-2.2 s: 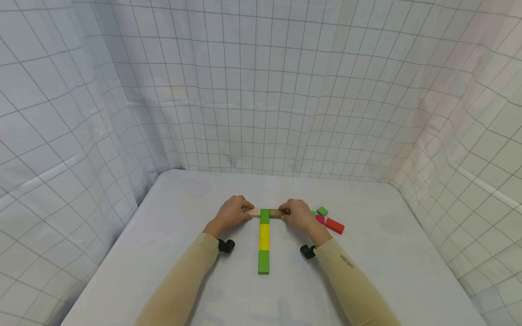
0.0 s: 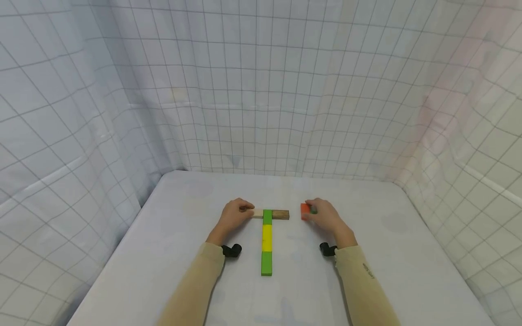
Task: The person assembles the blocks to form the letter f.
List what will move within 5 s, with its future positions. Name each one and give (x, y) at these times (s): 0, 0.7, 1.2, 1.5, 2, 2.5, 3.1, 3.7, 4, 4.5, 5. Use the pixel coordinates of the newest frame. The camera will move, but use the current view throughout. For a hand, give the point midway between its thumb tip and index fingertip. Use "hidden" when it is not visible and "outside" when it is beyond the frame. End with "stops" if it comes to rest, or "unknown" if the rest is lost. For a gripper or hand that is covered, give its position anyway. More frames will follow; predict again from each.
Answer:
orange rectangular block: (305, 211) (304, 211) (305, 211) (305, 211) (303, 211) (302, 211) (300, 204) (294, 198) (290, 197) (280, 195) (271, 199)
right hand: (295, 208) (294, 209) (294, 210) (294, 210) (292, 209) (292, 207) (290, 200) (285, 194) (281, 192) (270, 192) (262, 194)

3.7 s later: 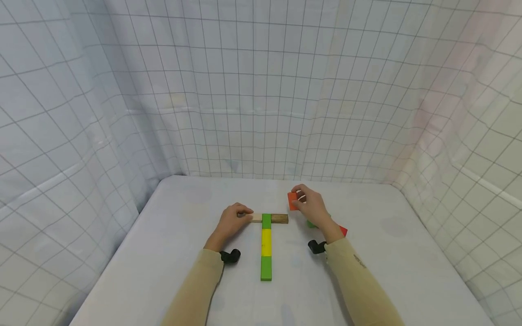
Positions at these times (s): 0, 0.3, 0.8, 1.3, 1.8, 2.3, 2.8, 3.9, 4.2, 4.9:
orange rectangular block: (293, 201) (289, 200) (278, 199) (270, 203) (268, 204) stops
right hand: (283, 197) (280, 196) (269, 195) (261, 198) (258, 199) (257, 202) (257, 203) (270, 195) (278, 197) (308, 207)

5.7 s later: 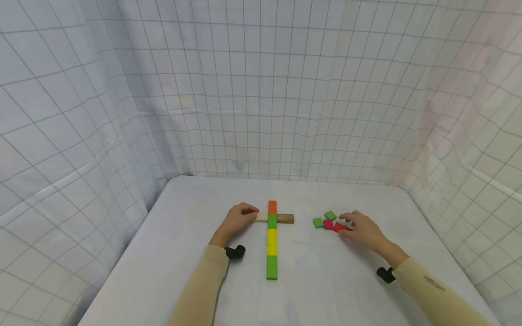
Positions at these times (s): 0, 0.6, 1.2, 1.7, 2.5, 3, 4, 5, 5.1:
red rectangular block: (343, 229) (343, 229) (344, 229) (347, 225) (343, 214) (336, 206) (307, 194) (288, 191) (287, 191)
right hand: (331, 226) (333, 230) (333, 231) (337, 227) (333, 216) (327, 208) (298, 196) (279, 192) (278, 192)

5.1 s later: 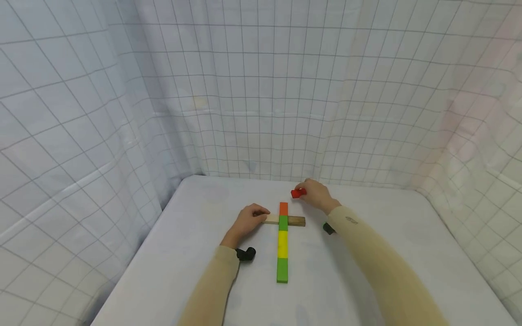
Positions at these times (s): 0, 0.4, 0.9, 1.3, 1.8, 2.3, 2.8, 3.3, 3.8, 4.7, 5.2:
right hand: (289, 194) (286, 197) (284, 197) (282, 197) (282, 198) (282, 199) (286, 193) (297, 193) (308, 202) (318, 225) (323, 227)

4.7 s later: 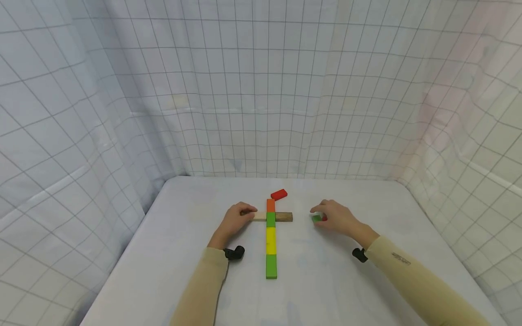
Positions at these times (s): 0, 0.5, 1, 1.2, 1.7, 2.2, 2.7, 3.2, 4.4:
small green square block: (316, 218) (317, 220) (317, 220) (317, 220) (316, 217) (313, 210) (310, 202) (304, 195) (293, 192)
right hand: (304, 220) (309, 221) (309, 221) (309, 221) (308, 217) (306, 210) (302, 202) (296, 197) (285, 193)

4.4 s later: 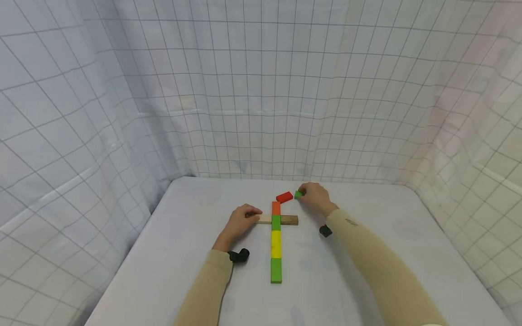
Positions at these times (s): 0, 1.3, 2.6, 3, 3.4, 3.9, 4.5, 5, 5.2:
right hand: (291, 195) (289, 196) (301, 201) (311, 207) (322, 212) (328, 215) stops

